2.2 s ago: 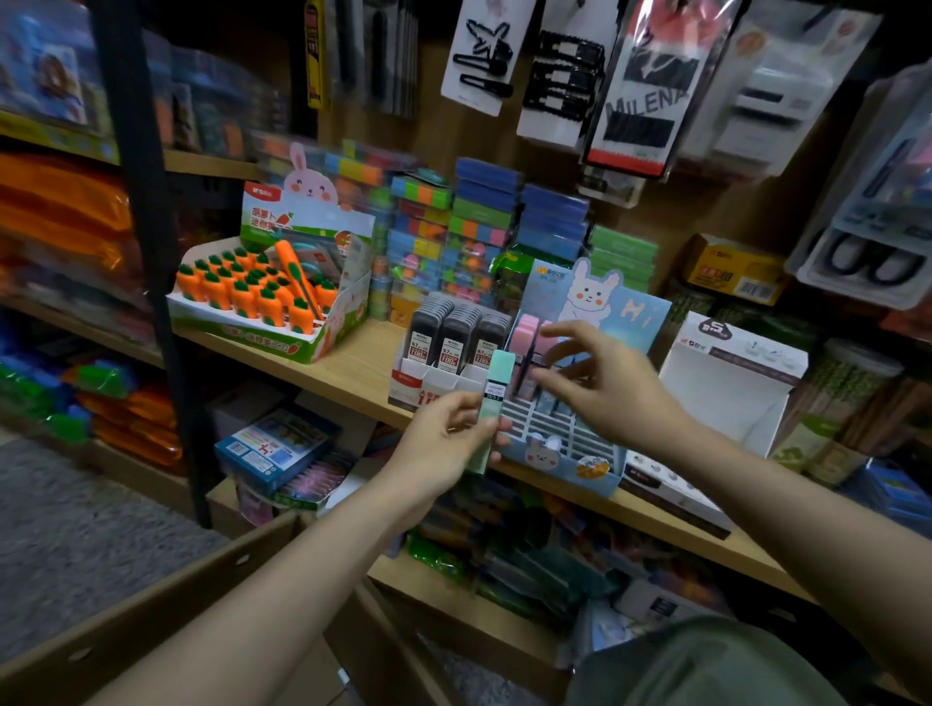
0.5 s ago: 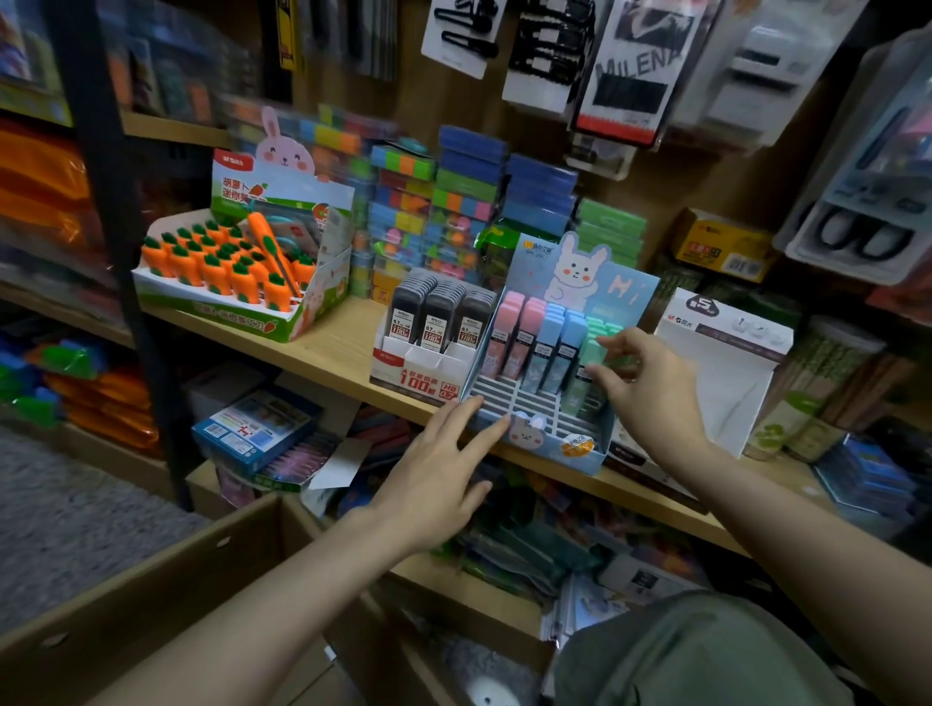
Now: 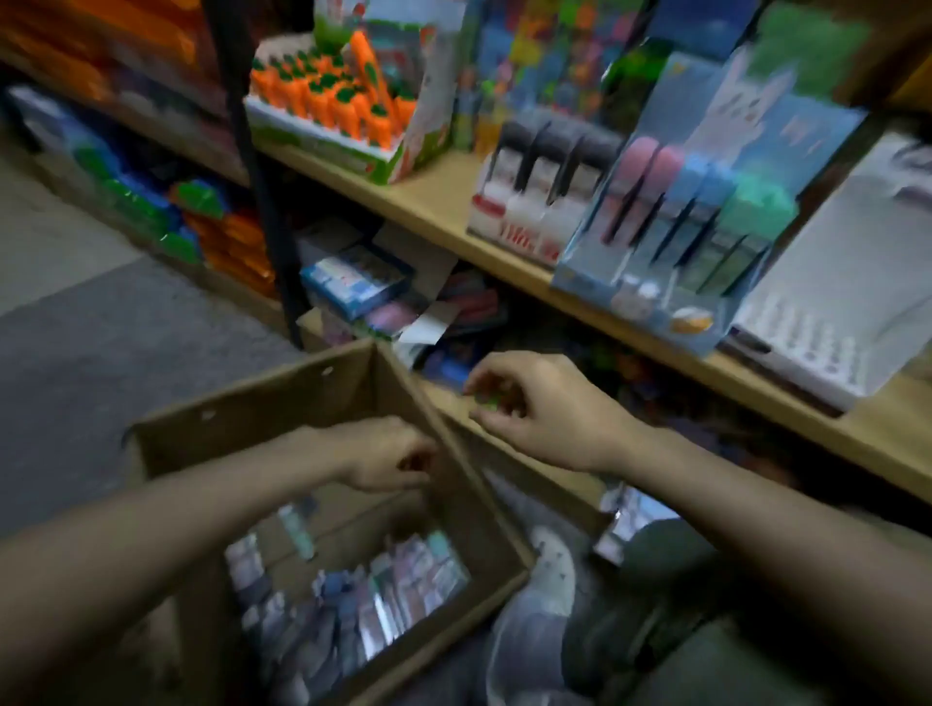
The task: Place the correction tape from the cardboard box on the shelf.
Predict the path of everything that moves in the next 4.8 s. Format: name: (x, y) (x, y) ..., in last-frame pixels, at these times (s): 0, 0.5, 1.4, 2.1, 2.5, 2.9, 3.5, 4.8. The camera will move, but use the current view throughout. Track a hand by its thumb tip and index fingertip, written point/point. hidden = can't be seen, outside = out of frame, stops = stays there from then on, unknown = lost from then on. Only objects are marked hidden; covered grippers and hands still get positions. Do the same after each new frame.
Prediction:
pink pencil lead case: hidden (362, 613) (363, 593) (457, 367) (550, 280) (677, 165) (650, 192) (648, 199)
blue pencil lead case: hidden (341, 617) (335, 593) (411, 389) (461, 299) (509, 257) (539, 256) (693, 185)
blue pencil lead case: hidden hidden hidden (378, 398) (442, 312) (497, 260) (528, 222) (551, 260)
left hand: (427, 475)/(430, 468) (311, 593)/(310, 597) (339, 579)/(325, 579) (419, 345)/(422, 346) (484, 245)/(486, 264) (516, 211)/(531, 220) (556, 216)/(562, 206) (565, 229)/(583, 220)
right hand: (471, 407)/(466, 388) (360, 580)/(356, 555) (355, 586)/(355, 556) (448, 337)/(453, 309) (558, 245)/(589, 216) (686, 135)/(736, 98) (661, 174)/(686, 148) (729, 136)/(757, 98)

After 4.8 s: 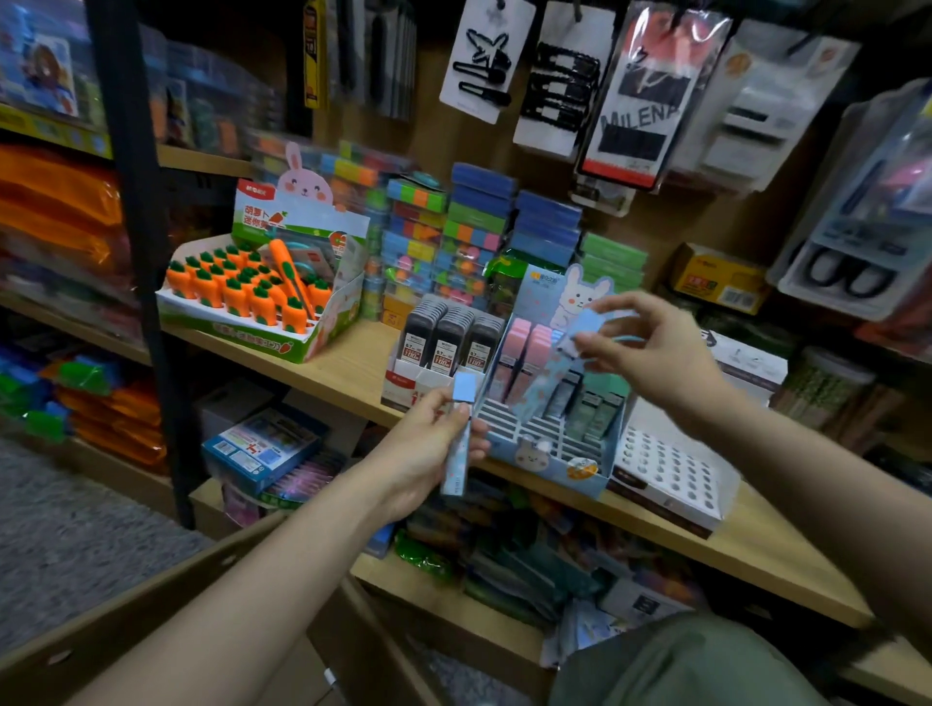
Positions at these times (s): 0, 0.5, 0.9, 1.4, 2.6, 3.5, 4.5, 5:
blue pencil lead case: (558, 367) (547, 383) stops
blue pencil lead case: (459, 434) (463, 438) (470, 438) (482, 434) (565, 384) stops
left hand: (467, 404)/(481, 394) (472, 431)/(491, 402) (475, 434)/(486, 412) (486, 432)/(492, 406) (498, 486)/(505, 424) (491, 494)/(501, 420) (488, 498)/(504, 434) outside
right hand: (574, 338)/(585, 315) (584, 357)/(595, 344) (578, 362)/(584, 348) (575, 371)/(582, 353) (562, 367)/(574, 348) (606, 356)/(603, 341) (595, 402)/(614, 342) outside/(306, 696)

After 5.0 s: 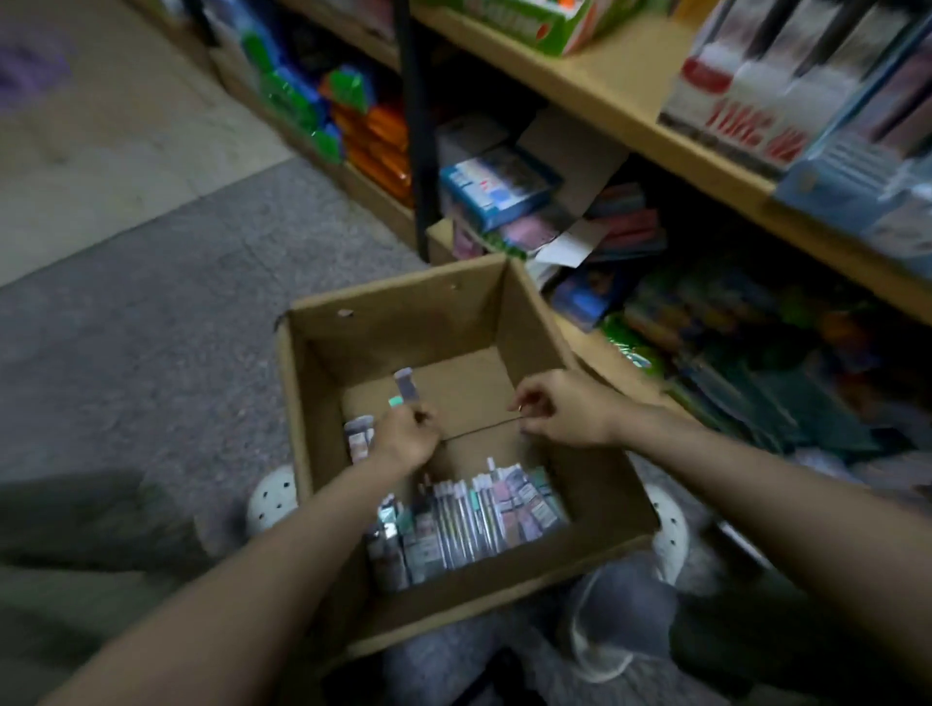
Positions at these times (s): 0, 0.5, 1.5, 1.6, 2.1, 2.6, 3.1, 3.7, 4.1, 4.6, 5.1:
black pencil lead case: hidden hidden (518, 324) (548, 282) outside outside (850, 38) hidden hidden hidden hidden
black pencil lead case: hidden (419, 511) (473, 320) (502, 272) (632, 153) (656, 114) (680, 128) outside outside (863, 43) (878, 43)
left hand: (432, 425)/(432, 420) (430, 516)/(420, 492) (518, 342)/(513, 268) (548, 303)/(545, 221) (639, 146)/(665, 93) (667, 107)/(688, 65) (693, 121)/(705, 78) (785, 128)/(797, 44) (736, 173)/(800, 48) (726, 191)/(790, 76) (444, 411)/(444, 345)
right hand: (519, 423)/(509, 408) (519, 495)/(501, 461) (530, 289)/(538, 269) (553, 259)/(566, 221) outside outside outside outside outside outside (523, 346)/(517, 323)

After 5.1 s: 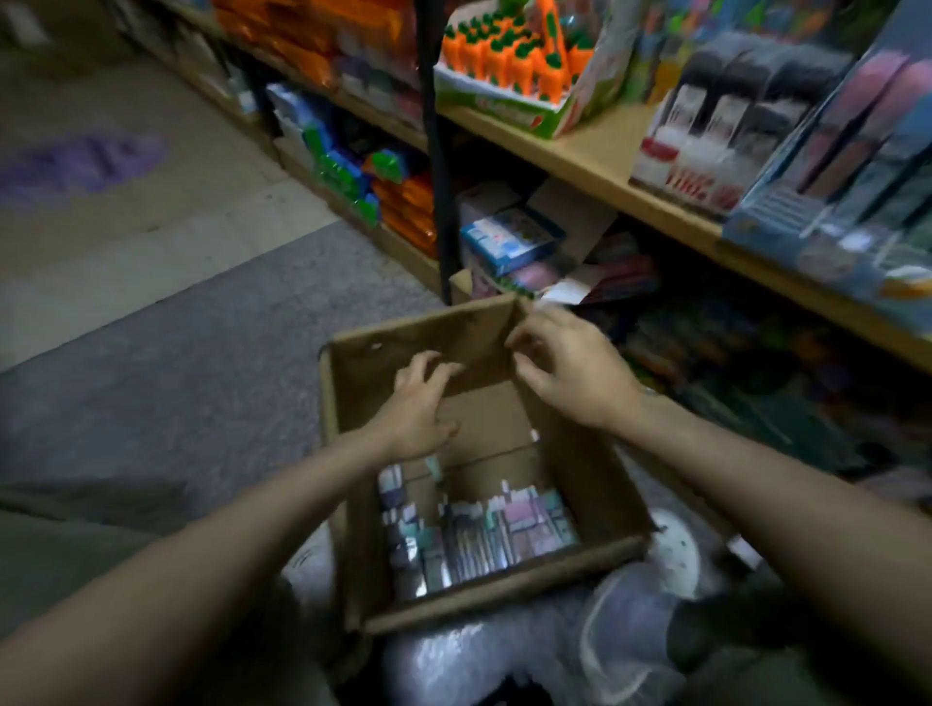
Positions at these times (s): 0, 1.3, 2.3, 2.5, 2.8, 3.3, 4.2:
black pencil lead case: (439, 427) (439, 427) (463, 445) (476, 430) (516, 367) (673, 277) (820, 45)
black pencil lead case: hidden (418, 457) (418, 447) (432, 430) (476, 347) (569, 264) (655, 146)
left hand: (457, 421)/(457, 366) (446, 495)/(432, 471) (427, 459)/(420, 452) (440, 443)/(423, 408) (490, 363)/(497, 324) (585, 261)/(595, 243) (667, 112)/(684, 124)
right hand: (519, 359)/(515, 342) (450, 468)/(445, 436) (465, 460)/(475, 408) (473, 441)/(481, 388) (524, 365)/(518, 319) (668, 232)/(646, 232) outside

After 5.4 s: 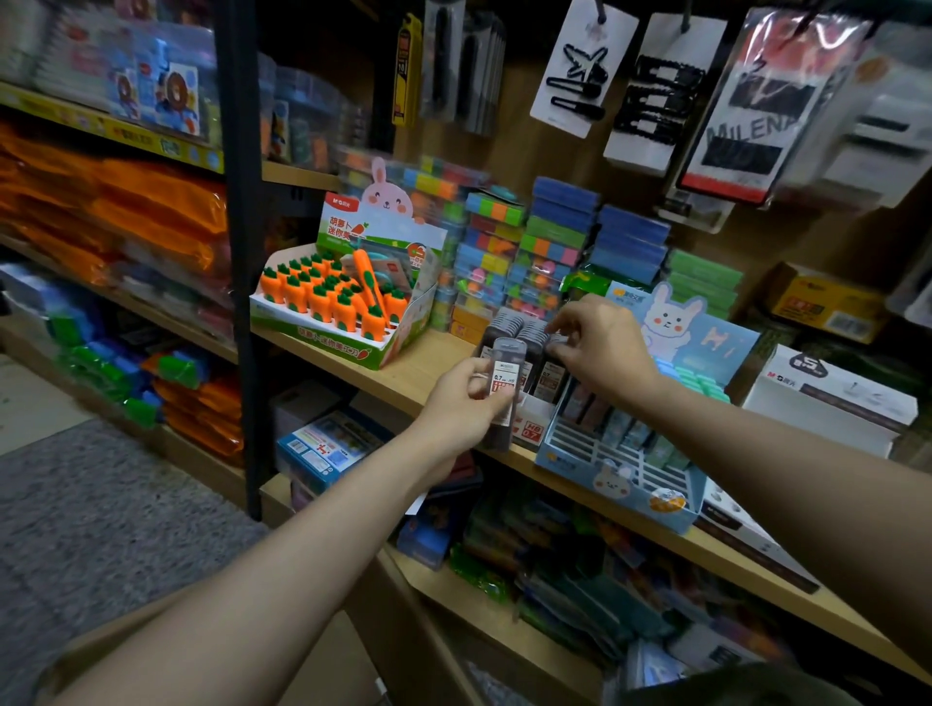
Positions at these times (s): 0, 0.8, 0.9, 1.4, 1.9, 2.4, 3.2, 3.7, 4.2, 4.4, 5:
black pencil lead case: (502, 393) (555, 363) (549, 369) (548, 378) stops
green pencil lead case: outside outside outside outside outside outside outside outside outside outside (491, 528)
black pencil lead case: hidden hidden hidden hidden hidden hidden outside outside outside outside (424, 515)
left hand: (508, 386)/(508, 367) (493, 447)/(506, 376) (490, 450)/(506, 377) (496, 458)/(511, 383) (303, 705)/(316, 657) outside outside outside outside outside (450, 553)/(444, 502)
right hand: (550, 337)/(552, 328) (556, 332)/(563, 320) (551, 342)/(558, 327) (557, 354)/(555, 343) (388, 670)/(370, 673) outside outside outside outside/(301, 698) outside/(301, 692) (487, 509)/(505, 464)

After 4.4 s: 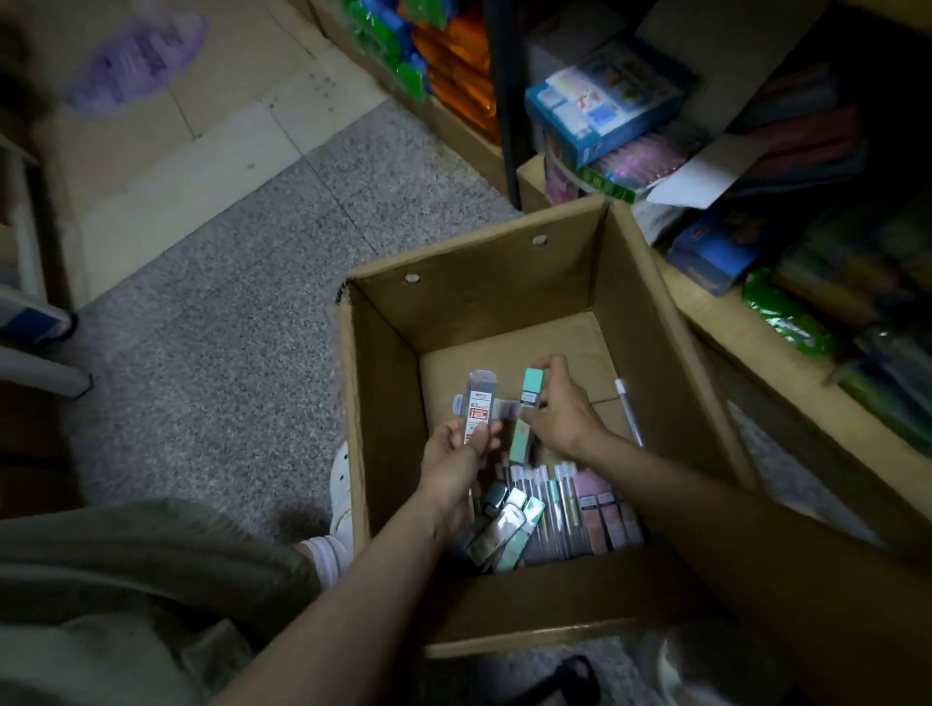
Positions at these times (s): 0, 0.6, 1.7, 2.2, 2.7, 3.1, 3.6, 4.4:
green pencil lead case: (526, 415) outside hidden hidden hidden hidden hidden hidden
black pencil lead case: (478, 412) (719, 183) outside outside outside hidden outside outside
left hand: (486, 424)/(481, 421) (762, 234)/(783, 128) outside outside unknown
right hand: (521, 407)/(534, 366) outside unknown

